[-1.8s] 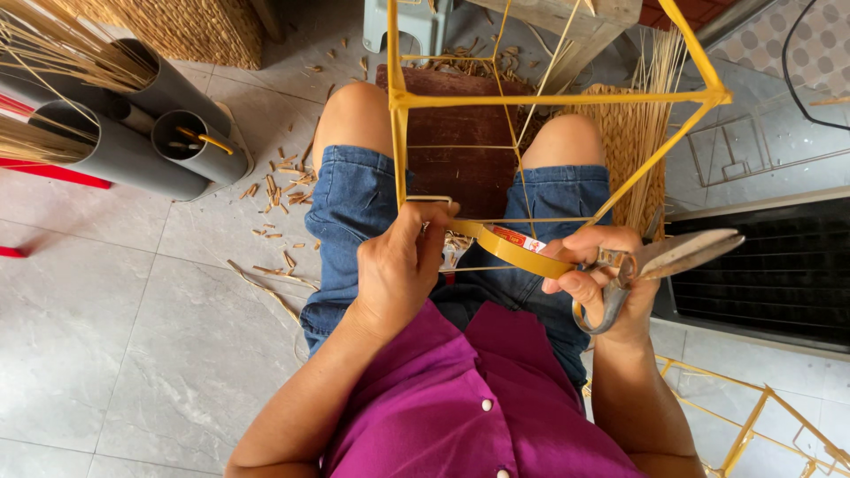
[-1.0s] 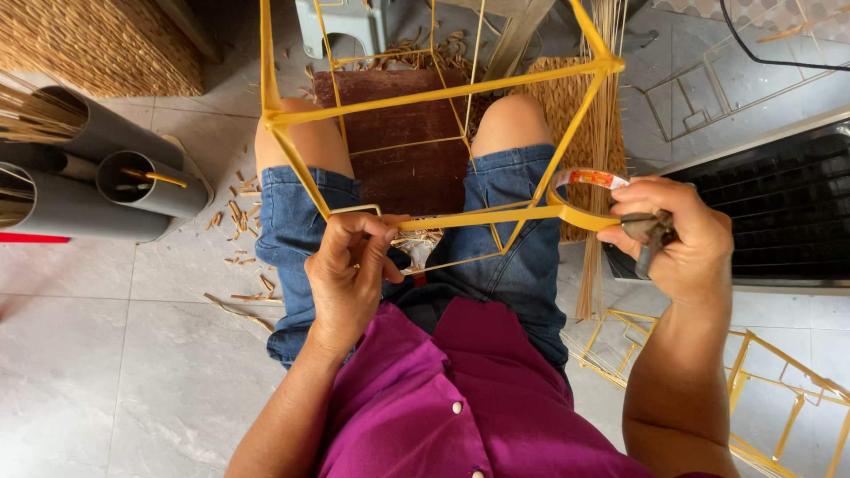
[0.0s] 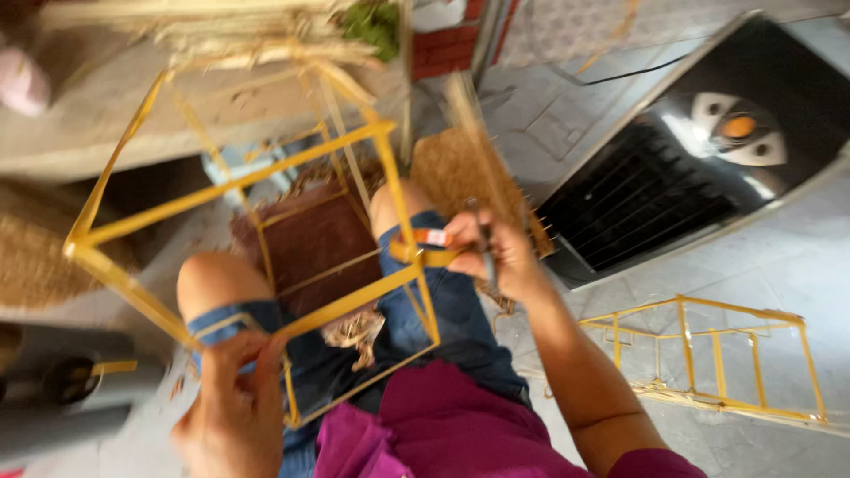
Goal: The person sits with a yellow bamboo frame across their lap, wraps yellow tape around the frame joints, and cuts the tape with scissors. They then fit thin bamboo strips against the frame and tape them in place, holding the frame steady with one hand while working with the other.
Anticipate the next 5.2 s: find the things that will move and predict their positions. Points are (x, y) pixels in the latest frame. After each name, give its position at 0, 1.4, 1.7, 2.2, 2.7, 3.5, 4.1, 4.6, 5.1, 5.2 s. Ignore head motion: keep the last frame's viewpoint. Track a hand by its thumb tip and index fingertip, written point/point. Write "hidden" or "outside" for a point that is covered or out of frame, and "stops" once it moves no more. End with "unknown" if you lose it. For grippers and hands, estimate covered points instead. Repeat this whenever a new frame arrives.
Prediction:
yellow taped box frame: (272, 232) (295, 216) (298, 213) (294, 213) (290, 219) (291, 228) (278, 233) (277, 232) (276, 241) (276, 241)
roll of yellow tape: (428, 247) (447, 268) (450, 252) (515, 243) (513, 240) (510, 234) (504, 235) (503, 233) (565, 168) (529, 109)
large metal scissors: (485, 250) (495, 240) (517, 234) (541, 230) (527, 330) (493, 336) (485, 326) (480, 315) (496, 300) (521, 264)
left hand: (274, 343)/(262, 347) (410, 283)/(414, 274) (437, 295)/(409, 279) (466, 262)/(461, 243) (468, 243)/(468, 232) (466, 243)/(472, 230) (468, 240)/(470, 230) (464, 238)/(466, 230) (535, 214)/(542, 185) (507, 187)/(499, 158)
right hand: (454, 266)/(458, 226) (465, 259)/(462, 228) (480, 262)/(483, 226) (495, 258)/(509, 213) (516, 364)/(489, 324) (482, 366)/(465, 338) (469, 338)/(452, 327) (466, 334)/(454, 320) (467, 307)/(466, 300) (479, 283)/(485, 268)

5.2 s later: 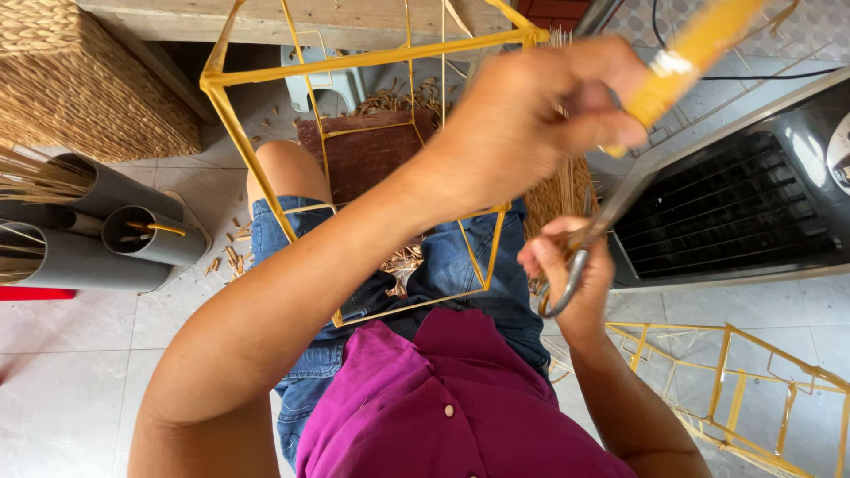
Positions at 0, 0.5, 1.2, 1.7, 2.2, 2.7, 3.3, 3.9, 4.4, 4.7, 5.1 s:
yellow taped box frame: (372, 139) (389, 151) (386, 120) (401, 135) (401, 135) (387, 134) (398, 139) (410, 146) (410, 143) (404, 143) (409, 115)
roll of yellow tape: (691, 56) (188, 228) (227, 276) (364, 385) (390, 344) (398, 311) (422, 306) (573, 258) (577, 236) (555, 229) (523, 193)
large metal scissors: (587, 236) (555, 212) (564, 133) (609, 259) (513, 360) (504, 325) (517, 323) (649, 288) (623, 282) (615, 264) (590, 220)
left hand: (628, 139)/(633, 105) (238, 295)/(212, 282) (250, 344)/(234, 332) (312, 438)/(306, 423) (292, 335)/(270, 326) (299, 285)/(275, 283) (331, 298)/(309, 286) (338, 295)/(316, 291) (342, 295)/(327, 295) (363, 319)/(381, 285) (407, 252)/(408, 226)
right hand: (538, 243)/(547, 231) (499, 208)/(516, 189) (544, 89)/(539, 72) (587, 253)/(592, 195) (465, 372)/(444, 327) (449, 347)/(434, 304) (484, 350)/(461, 295) (589, 297)/(609, 254) (578, 274)/(602, 236) (565, 262)/(589, 229) (542, 226)/(562, 194)

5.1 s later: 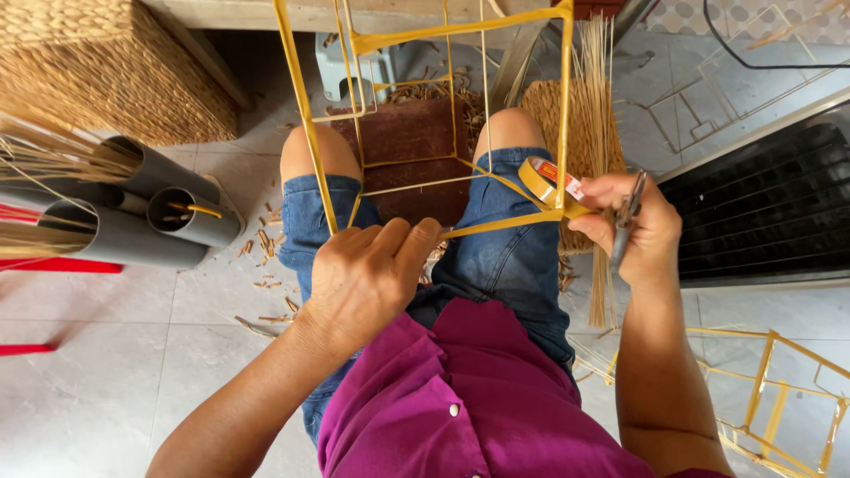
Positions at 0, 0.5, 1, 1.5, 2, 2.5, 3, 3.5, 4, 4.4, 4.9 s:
yellow taped box frame: (438, 100) (433, 68) (419, 70) (424, 59) (415, 69) (413, 76) (421, 73) (433, 70) (432, 80) (429, 40) outside
roll of yellow tape: (555, 186) (541, 171) (549, 179) (624, 192) (638, 194) (651, 194) (653, 196) (758, 97) outside (243, 138) (315, 94)
large metal scissors: (627, 216) (625, 193) (624, 202) (649, 208) (716, 256) (585, 284) (582, 274) (612, 245) (602, 238) (628, 165) outside
left hand: (430, 242)/(432, 215) (534, 227)/(539, 178) (557, 219)/(542, 223) (602, 216)/(612, 197) (606, 182)/(608, 178) (592, 203)/(616, 195) (599, 206)/(625, 191) (679, 140)/(700, 137) (280, 23)/(270, 22) (260, 172)/(258, 169) (327, 130)/(329, 125)
right hand: (573, 221)/(597, 188) (566, 203)/(588, 173) (571, 208)/(596, 176) (598, 217)/(627, 174) (649, 287)/(668, 239) (568, 319)/(553, 279) (564, 297)/(551, 270) (574, 262)/(579, 238) (544, 216)/(568, 199) (550, 153)/(584, 132) outside

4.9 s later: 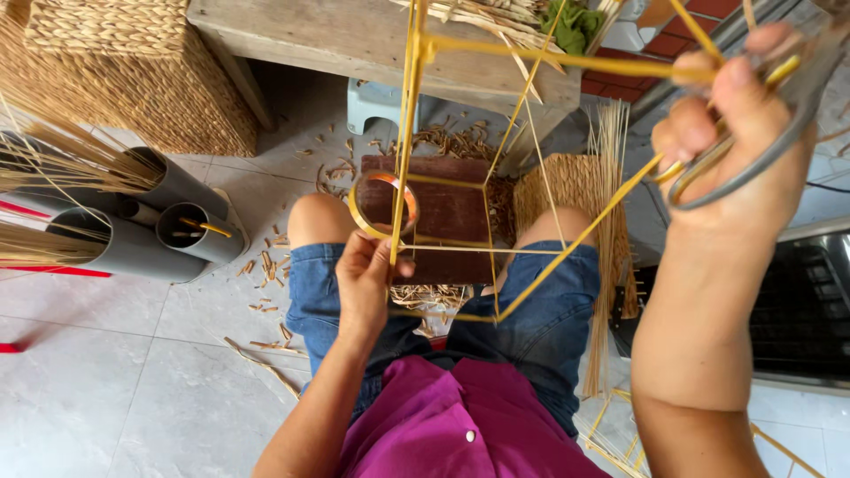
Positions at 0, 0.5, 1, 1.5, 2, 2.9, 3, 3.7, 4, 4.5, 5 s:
yellow taped box frame: (518, 146) (509, 50) (534, 36) (522, 12) (522, 12) (508, 13) (510, 26) (500, 55) (501, 48) stops
roll of yellow tape: (384, 206) (392, 130) (426, 120) (349, 93) (526, 137) (509, 105) (509, 109) (637, 133) (636, 120) (613, 119) (613, 117)
large metal scissors: (770, 113) (718, 0) (682, 83) (730, 71) (649, 99) (612, 85) (608, 90) (718, 145) (704, 134) (684, 121) (677, 120)
left hand: (389, 241)/(392, 234) (398, 165)/(401, 162) (428, 151)/(430, 149) (366, 142)/(361, 132) (459, 145)/(468, 102) (429, 86)/(429, 62) (440, 106)/(426, 77) (407, 107)/(393, 92) (413, 103)/(399, 86) (419, 98)/(407, 87) (462, 99)/(493, 51)
right hand: (734, 80)/(753, 70) outside (628, 94)/(643, 78) (674, 61)/(687, 55) (592, 143)/(570, 107) (555, 116)/(550, 84) (550, 116)/(545, 86) (653, 153)/(678, 112) (645, 140)/(672, 100) (627, 135)/(649, 97) (625, 129)/(639, 98)

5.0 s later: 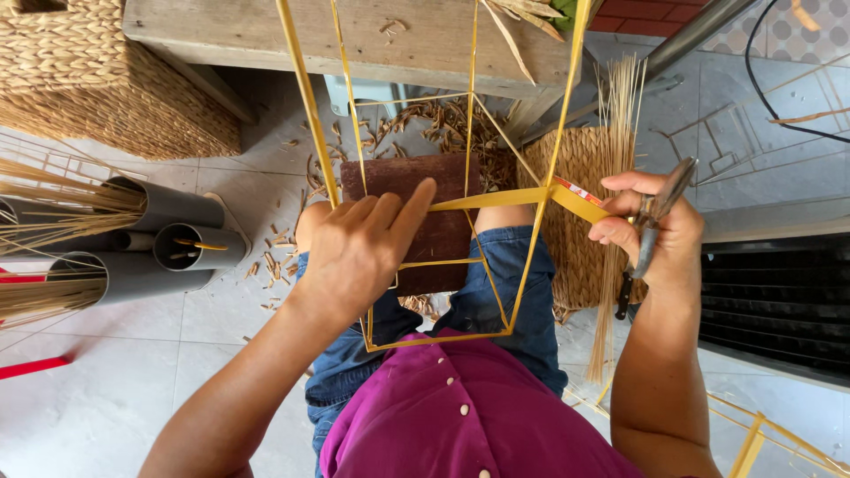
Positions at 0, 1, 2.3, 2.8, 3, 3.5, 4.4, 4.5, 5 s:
yellow taped box frame: (432, 166) (474, 98) (466, 140) (451, 147) (439, 149) (438, 160) stops
roll of yellow tape: (584, 203) (580, 166) (399, 193) (396, 201) (486, 201) (614, 186) (597, 172) (594, 173) (601, 174)
large metal scissors: (657, 215) (656, 141) (434, 162) (456, 178) (554, 189) (668, 183) (629, 160) (627, 161) (641, 162)
left hand: (396, 231)/(423, 176) (532, 195)/(526, 176) (349, 181)/(364, 175) (341, 202)/(346, 192) (333, 198)/(336, 194) (335, 200)/(334, 196) (331, 197)/(321, 183) (331, 195)/(312, 181) (354, 195)/(352, 179)
right hand: (596, 221)/(615, 181) (612, 173)/(613, 146) (413, 195)/(415, 157) (420, 216)/(417, 166) (513, 219)/(515, 169) (624, 200)/(654, 161) (596, 183)/(627, 150) (594, 182)/(624, 151) (604, 177)/(633, 150)

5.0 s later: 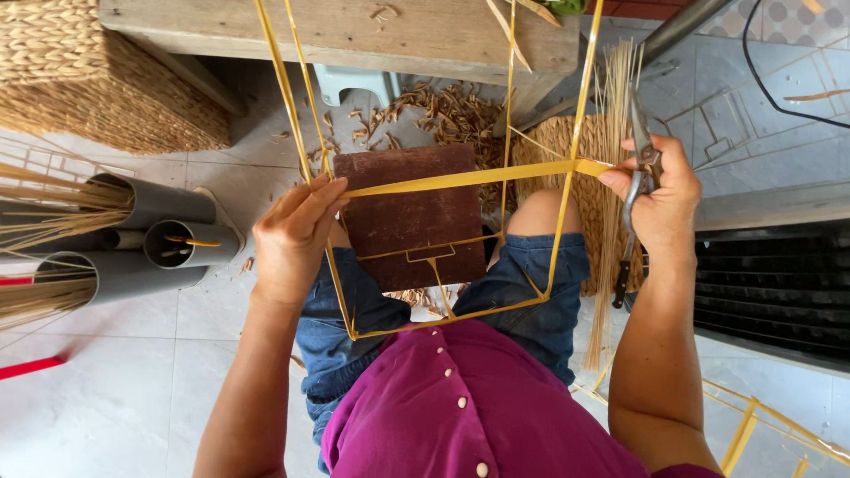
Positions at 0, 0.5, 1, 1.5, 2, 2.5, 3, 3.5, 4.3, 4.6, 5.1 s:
yellow taped box frame: (432, 159) (442, 140) (476, 127) (456, 125) (427, 135) (436, 118) (489, 150) (455, 151) (364, 172) (367, 163) (366, 179)
roll of yellow tape: (600, 170) (584, 178) (570, 170) (582, 163) (574, 176) (570, 186) (573, 262) (430, 256) (553, 154) (570, 133) (574, 125)
large metal scissors: (643, 157) (640, 175) (634, 175) (651, 154) (614, 182) (614, 183) (625, 227) (456, 246) (616, 111) (608, 102) (636, 91)
left hand: (341, 199)/(338, 183) (359, 185)/(344, 185) (396, 174)/(393, 139) (527, 155)/(528, 147) (532, 157)/(541, 142) (540, 172)/(543, 170) (531, 291)/(528, 275) (395, 244)/(393, 223) (315, 252)/(304, 243) (311, 244)/(312, 240) (321, 249)/(308, 237)
right hand: (603, 172)/(634, 145) (595, 176)/(615, 160) (595, 172)/(610, 153) (602, 172)/(617, 151) (584, 184)/(595, 163) (580, 194)/(595, 171) (590, 271)/(592, 215) (438, 275)/(465, 223) (553, 171)/(561, 104) (555, 153)/(576, 93) (553, 133)/(594, 71)

